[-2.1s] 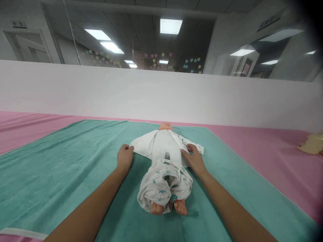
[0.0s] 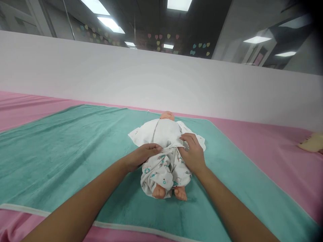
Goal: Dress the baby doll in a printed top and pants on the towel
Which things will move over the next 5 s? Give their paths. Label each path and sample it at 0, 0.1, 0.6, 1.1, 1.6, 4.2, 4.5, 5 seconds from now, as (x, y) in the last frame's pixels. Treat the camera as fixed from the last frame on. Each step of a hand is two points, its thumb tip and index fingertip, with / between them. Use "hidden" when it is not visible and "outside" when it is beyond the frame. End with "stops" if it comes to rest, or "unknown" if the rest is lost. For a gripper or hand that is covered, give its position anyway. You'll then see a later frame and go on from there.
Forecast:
white printed baby pants: (165, 168) (165, 168) (166, 165) (162, 158) (164, 158) (166, 153) stops
baby doll: (167, 134) (167, 134) (167, 134) (171, 130) (170, 130) (168, 127) stops
left hand: (163, 149)/(163, 154) (165, 151)/(161, 160) (159, 145)/(156, 148) (159, 133)/(156, 137) (160, 133)/(157, 127) (159, 135)/(158, 134) (156, 132)/(155, 132) (156, 129)/(156, 128)
right hand: (181, 146)/(179, 139) (181, 146)/(181, 135) (176, 146)/(181, 133) (183, 139)/(179, 136) (182, 140)/(181, 130) unknown

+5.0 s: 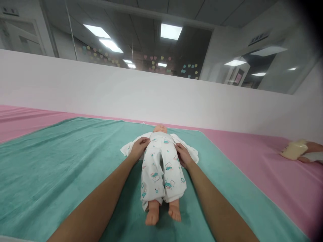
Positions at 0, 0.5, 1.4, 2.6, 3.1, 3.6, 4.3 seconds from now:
left hand: (151, 142)/(150, 141) (152, 141)/(154, 141) (150, 138)/(151, 141) (151, 139)/(153, 137) (155, 140)/(157, 136) (151, 141)/(153, 138) (157, 152)/(159, 148)
right hand: (175, 145)/(176, 149) (176, 143)/(177, 148) (173, 143)/(177, 148) (166, 140)/(162, 140) (157, 143)/(159, 136) (171, 142)/(169, 137) (175, 149)/(172, 149)

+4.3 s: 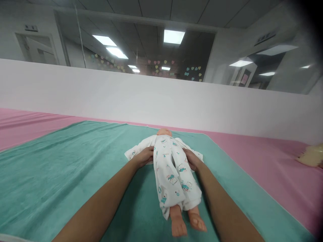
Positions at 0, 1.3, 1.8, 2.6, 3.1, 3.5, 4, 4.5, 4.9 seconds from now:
white printed baby pants: (170, 171) (164, 168) (162, 167) (163, 170) (162, 165) (158, 168) (158, 168) (159, 168) (159, 171)
left hand: (160, 156)/(163, 152) (158, 151)/(154, 147) (156, 151)/(154, 146) (153, 149)/(152, 145) (155, 176)/(158, 168) (150, 163)/(149, 166) (147, 159)/(147, 161) (147, 159)/(147, 161) (147, 159)/(148, 159)
right hand: (179, 153)/(177, 153) (177, 153)/(176, 154) (177, 154)/(175, 154) (181, 150)/(181, 151) (157, 204)/(168, 209) (157, 197)/(165, 197) (154, 196)/(159, 196) (158, 201)/(158, 200) (159, 215)/(158, 216)

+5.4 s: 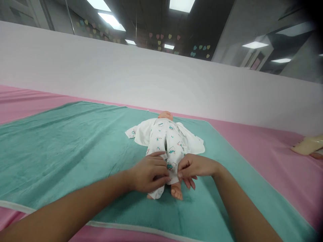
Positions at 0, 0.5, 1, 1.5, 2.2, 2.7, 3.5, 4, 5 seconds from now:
left hand: (168, 179)/(167, 183) (173, 184)/(174, 178) (167, 171)/(165, 172) (168, 170)/(168, 170) (169, 173)/(165, 172) (166, 155)/(164, 155) (166, 158)/(165, 157) (168, 161)/(166, 159) (167, 169)/(169, 170)
right hand: (179, 176)/(185, 184) (179, 164)/(184, 173) (177, 152)/(183, 164) (180, 145)/(185, 155) (177, 155)/(180, 168) (173, 165)/(175, 165) (170, 171)/(170, 166) (179, 170)/(174, 173) (173, 161)/(173, 160)

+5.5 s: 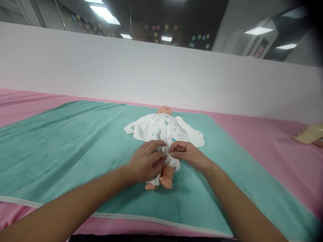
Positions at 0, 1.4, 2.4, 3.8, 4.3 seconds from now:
white printed baby pants: (167, 141) (166, 151) (165, 156) (160, 160) (163, 163)
left hand: (160, 159)/(165, 159) (161, 163)/(159, 175) (153, 188)/(154, 191) (152, 140)/(152, 130) (159, 147)/(163, 141)
right hand: (171, 154)/(171, 154) (177, 139)/(182, 150) (179, 139)/(180, 151) (181, 137)/(182, 132) (169, 141)/(169, 129)

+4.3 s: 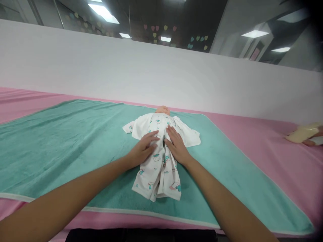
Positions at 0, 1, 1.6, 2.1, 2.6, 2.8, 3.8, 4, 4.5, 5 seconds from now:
white printed baby pants: (159, 160) (156, 156) (156, 152) (163, 153) (163, 156) (162, 156) (163, 165) stops
white printed baby top: (143, 124) (143, 124) (143, 124) (146, 119) (146, 122) (145, 123) (152, 121) (154, 117) (157, 118) (174, 120)
left hand: (156, 145)/(160, 139) (143, 128)/(140, 128) (145, 130)/(146, 128) (151, 135)/(149, 130) (145, 126)/(142, 122) (138, 122)/(137, 117) (152, 130)/(152, 130) (153, 131)/(153, 130) (149, 127)/(147, 125) (180, 137)/(185, 140)
right hand: (166, 140)/(166, 128) (175, 143)/(170, 141) (168, 149)/(163, 138) (166, 151)/(163, 138) (172, 149)/(169, 146) (175, 145)/(172, 146) (193, 122)/(192, 122) (167, 121)/(172, 123) (160, 128)/(164, 136) (176, 124)/(178, 132)

